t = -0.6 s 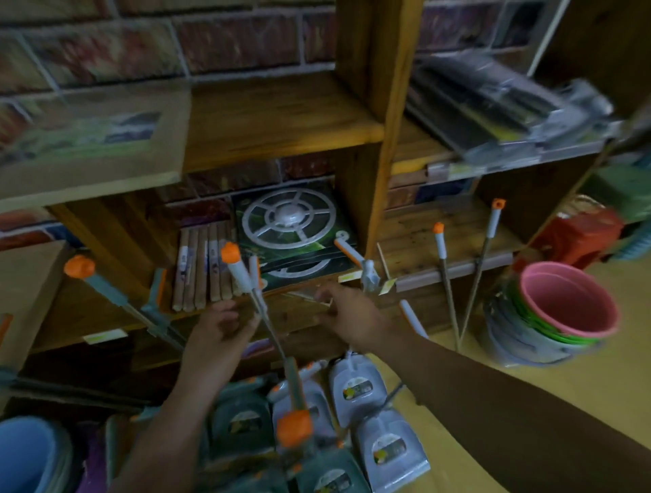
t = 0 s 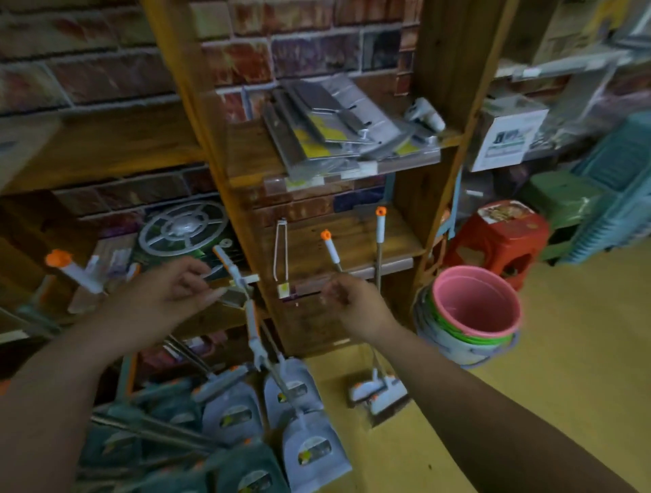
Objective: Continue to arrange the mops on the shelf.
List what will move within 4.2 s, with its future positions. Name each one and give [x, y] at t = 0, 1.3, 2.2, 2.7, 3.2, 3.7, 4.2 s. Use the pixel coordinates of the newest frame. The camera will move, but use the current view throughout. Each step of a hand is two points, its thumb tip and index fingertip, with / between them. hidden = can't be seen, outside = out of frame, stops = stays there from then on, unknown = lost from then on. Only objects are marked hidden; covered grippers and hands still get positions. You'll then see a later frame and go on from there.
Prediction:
gray broom with orange-capped steel handle: [358, 320] [371, 306] hidden hidden [267, 375] [177, 426] [196, 376]
gray broom with orange-capped steel handle: [377, 295] [375, 277] [407, 329] [391, 359] [351, 437] [320, 419] [335, 286]
left hand: [224, 286]/[220, 274] [377, 238]/[365, 237] unknown
right hand: [326, 301]/[322, 297] [370, 267]/[378, 248] [411, 304]/[409, 300] unknown

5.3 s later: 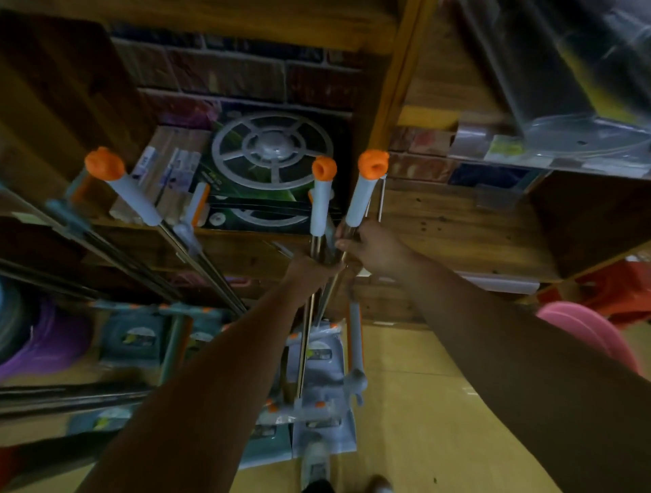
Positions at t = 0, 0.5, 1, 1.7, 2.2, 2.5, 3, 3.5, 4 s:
gray broom with orange-capped steel handle: [309, 300] [313, 308] [312, 310] [285, 357] outside outside [372, 440] [362, 424] [363, 425]
gray broom with orange-capped steel handle: [335, 269] [340, 284] [335, 291] [349, 303] stops
left hand: [342, 270]/[331, 260] [349, 276]/[337, 263] [343, 281]/[335, 275] [300, 295]/[304, 281] [374, 431]/[340, 365] outside/[380, 406] [368, 422]/[364, 363] [368, 413]/[355, 370] [368, 414]/[358, 383]
right hand: [336, 243]/[337, 242] [333, 260]/[330, 236] [332, 273]/[329, 254] [349, 275]/[359, 228] outside outside [392, 412]/[391, 401] [369, 410]/[370, 388] [375, 420]/[369, 400]

